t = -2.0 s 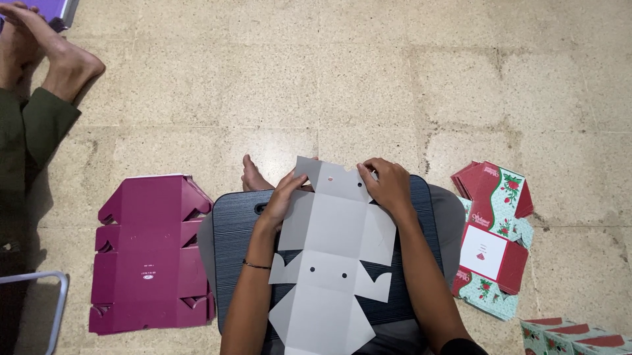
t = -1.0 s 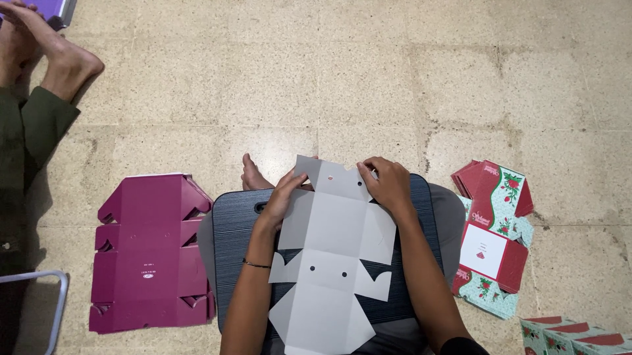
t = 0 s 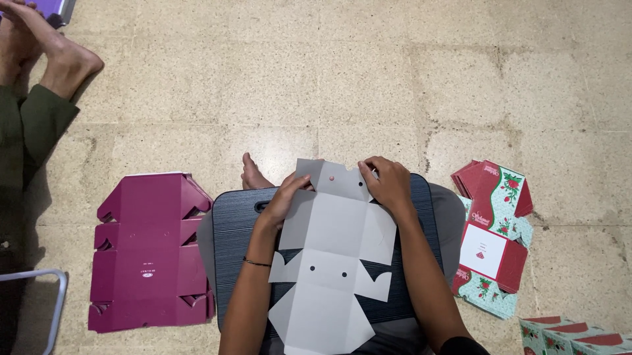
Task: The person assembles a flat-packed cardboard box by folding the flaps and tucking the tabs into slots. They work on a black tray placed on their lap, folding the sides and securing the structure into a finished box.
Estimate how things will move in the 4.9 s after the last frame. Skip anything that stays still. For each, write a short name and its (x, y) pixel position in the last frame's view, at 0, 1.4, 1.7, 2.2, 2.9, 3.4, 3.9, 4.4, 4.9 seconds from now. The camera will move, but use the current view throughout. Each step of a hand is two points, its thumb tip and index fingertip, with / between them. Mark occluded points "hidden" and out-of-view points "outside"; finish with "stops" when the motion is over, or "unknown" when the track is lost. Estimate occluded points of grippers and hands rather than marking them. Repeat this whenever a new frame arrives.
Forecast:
red and mint floral box blank with grey inside: (331, 253) (331, 253) (331, 253) (332, 253) (332, 253) (332, 258) (337, 281) (336, 307) (335, 301)
black lap tray with cup holder: (328, 256) (328, 256) (328, 256) (328, 256) (328, 256) (326, 258) (333, 288) (332, 309) (332, 305)
left hand: (307, 181)/(313, 169) (311, 175)/(314, 168) (308, 179)/(314, 168) (310, 178)/(315, 163) (311, 180)/(316, 166) (314, 179)/(308, 168) (287, 209)/(282, 214) (288, 228)/(279, 242) (272, 236)/(273, 248)
right hand: (358, 163)/(363, 168) (358, 162)/(363, 168) (358, 162)/(363, 167) (358, 163)/(363, 168) (359, 163)/(364, 168) (358, 168)/(367, 188) (360, 187)/(375, 214) (366, 209)/(381, 239) (366, 219)/(376, 233)

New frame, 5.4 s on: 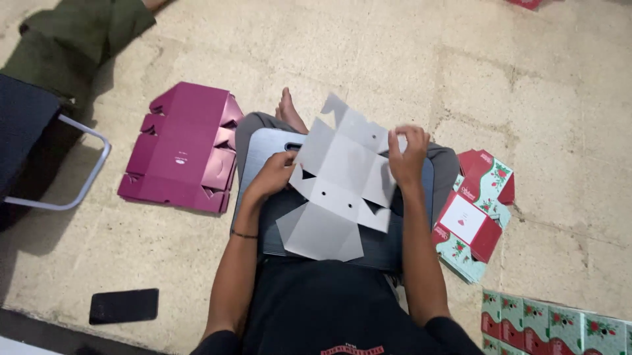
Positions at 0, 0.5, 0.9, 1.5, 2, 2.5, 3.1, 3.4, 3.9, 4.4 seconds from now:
red and mint floral box blank with grey inside: (340, 187) (310, 171) (300, 175) (310, 164) (304, 154) (313, 145) (295, 140) (294, 144) (290, 147) (303, 149)
left hand: (305, 163)/(309, 163) (270, 177)/(268, 174) (273, 189)/(271, 191) (317, 209)/(305, 213) (350, 206)/(354, 188) (359, 199)/(368, 182) (343, 192)/(352, 176) (348, 192)/(356, 174) (339, 197)/(343, 181) (350, 197)/(354, 181)
right hand: (393, 133)/(392, 138) (349, 226)/(357, 218) (362, 234)/(382, 219) (370, 216)/(373, 212) (362, 215)/(372, 213) (371, 213)/(381, 213) (359, 208)/(369, 216) (365, 202)/(376, 213) (358, 200)/(372, 213) (394, 214)/(405, 216)

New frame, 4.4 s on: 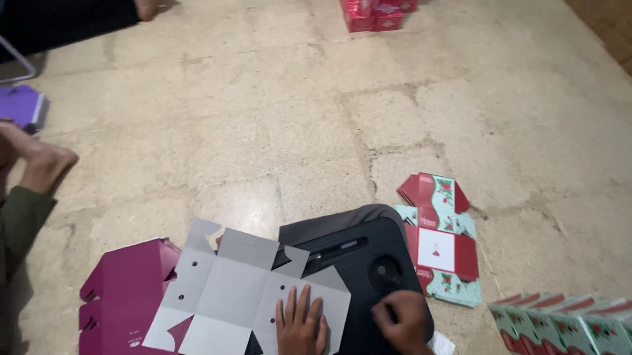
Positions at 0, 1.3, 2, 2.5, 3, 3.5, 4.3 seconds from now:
red and mint floral box blank with grey inside: (253, 298) (238, 309) (235, 300) (234, 301) (237, 302) (238, 293) (236, 281)
black lap tray with cup holder: (326, 296) (326, 296) (326, 296) (326, 296) (326, 296) (310, 303) (306, 298)
left hand: (322, 321)/(318, 302) (314, 319)/(305, 299) (310, 313)/(303, 293) (309, 313)/(301, 292) outside outside outside
right hand: (372, 316)/(383, 313) (342, 321)/(341, 299) (321, 333)/(324, 300) (317, 334)/(323, 301) (325, 313)/(325, 290) (326, 312)/(323, 289) (323, 305)/(321, 283)

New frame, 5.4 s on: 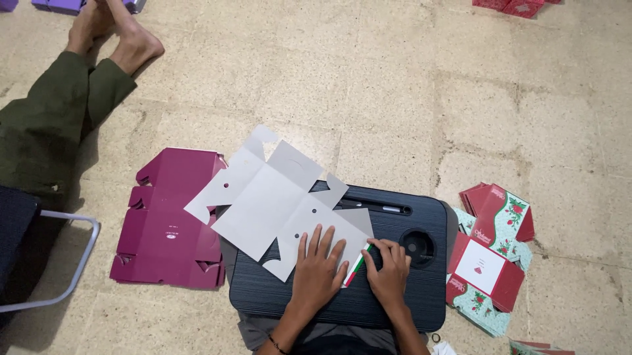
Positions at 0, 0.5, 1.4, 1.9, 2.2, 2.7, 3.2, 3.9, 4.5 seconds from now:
red and mint floral box blank with grey inside: (280, 215) (284, 221) (319, 249) (317, 252) (317, 252) (318, 252) (316, 251) (317, 253) (341, 259)
left hand: (347, 262)/(344, 241) (357, 278)/(354, 282) (325, 258)/(325, 254) (325, 264)/(332, 243) (336, 259)/(339, 234) (339, 260)/(340, 232) (339, 260)/(339, 231) (363, 267)/(337, 236) (335, 330)/(357, 296)
right hand: (363, 253)/(369, 240) (371, 254)/(384, 236) (347, 270)/(352, 248) (347, 275)/(352, 247) (346, 284)/(359, 257) (355, 282)/(370, 256) (363, 277)/(375, 256) (362, 280)/(370, 259) (393, 234)/(403, 219)

